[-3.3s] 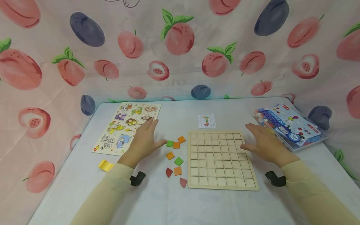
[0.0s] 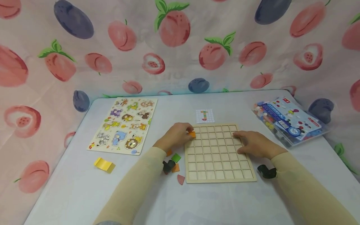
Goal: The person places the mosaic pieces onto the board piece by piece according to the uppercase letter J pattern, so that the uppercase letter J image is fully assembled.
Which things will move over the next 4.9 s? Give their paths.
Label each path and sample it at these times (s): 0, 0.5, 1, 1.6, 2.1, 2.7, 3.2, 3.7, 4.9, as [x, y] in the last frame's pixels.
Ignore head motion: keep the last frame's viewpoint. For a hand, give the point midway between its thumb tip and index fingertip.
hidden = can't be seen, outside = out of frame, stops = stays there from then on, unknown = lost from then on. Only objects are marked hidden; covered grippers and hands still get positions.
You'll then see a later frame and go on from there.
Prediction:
orange square tile: [192, 134] [198, 134] [203, 136] stops
left hand: [194, 134] [200, 134] [205, 135] [206, 135] [206, 135] [204, 132] [184, 131] [170, 136] [166, 140]

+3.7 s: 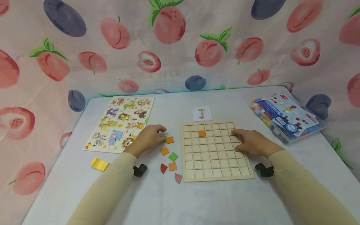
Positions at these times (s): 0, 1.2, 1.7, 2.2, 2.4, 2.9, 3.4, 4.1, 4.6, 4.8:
green square tile: [163, 138] [162, 139] [163, 133] [177, 132] [183, 131] [193, 132] [201, 132] [209, 133] stops
left hand: [167, 135] [163, 139] [163, 134] [178, 132] [183, 132] [193, 132] [201, 131] [209, 132] stops

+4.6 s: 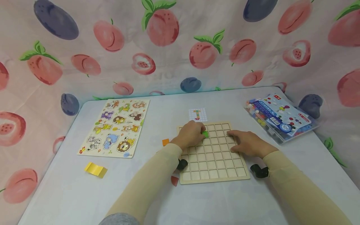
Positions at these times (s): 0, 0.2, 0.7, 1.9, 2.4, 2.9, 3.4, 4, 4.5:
left hand: [205, 133] [205, 133] [206, 133] [182, 130] [170, 138] [167, 141] stops

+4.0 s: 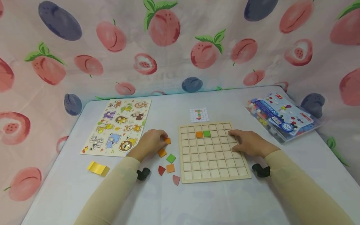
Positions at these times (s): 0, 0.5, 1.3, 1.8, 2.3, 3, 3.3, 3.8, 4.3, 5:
orange square tile: [168, 141] [167, 140] [173, 137] [180, 135] [193, 132] [203, 131] [205, 132] [207, 133] [207, 133] [210, 134]
left hand: [168, 141] [168, 140] [174, 137] [181, 134] [194, 132] [204, 131] [206, 131] [208, 131] [208, 130] [211, 131]

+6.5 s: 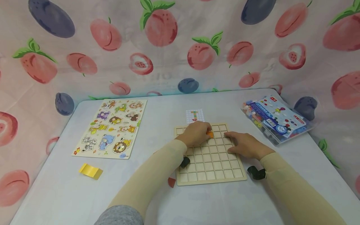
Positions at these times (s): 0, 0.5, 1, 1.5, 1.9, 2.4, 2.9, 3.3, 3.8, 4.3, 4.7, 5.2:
left hand: [211, 133] [212, 134] [211, 133] [204, 130] [194, 131] [182, 134] [172, 139] [165, 144] [161, 149] [162, 153] [162, 154] [158, 155]

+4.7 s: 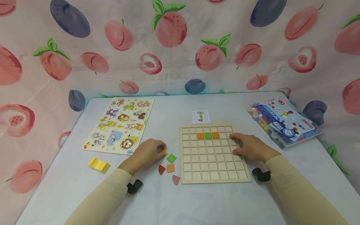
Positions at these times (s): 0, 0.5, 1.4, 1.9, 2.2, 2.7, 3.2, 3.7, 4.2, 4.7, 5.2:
orange square tile: [164, 152] [163, 153] [167, 148] [180, 147] [184, 147] [193, 149] [197, 149] [202, 147] [207, 145] stops
left hand: [167, 152] [164, 153] [168, 148] [180, 147] [185, 148] [193, 148] [198, 147] [202, 146] [208, 144] stops

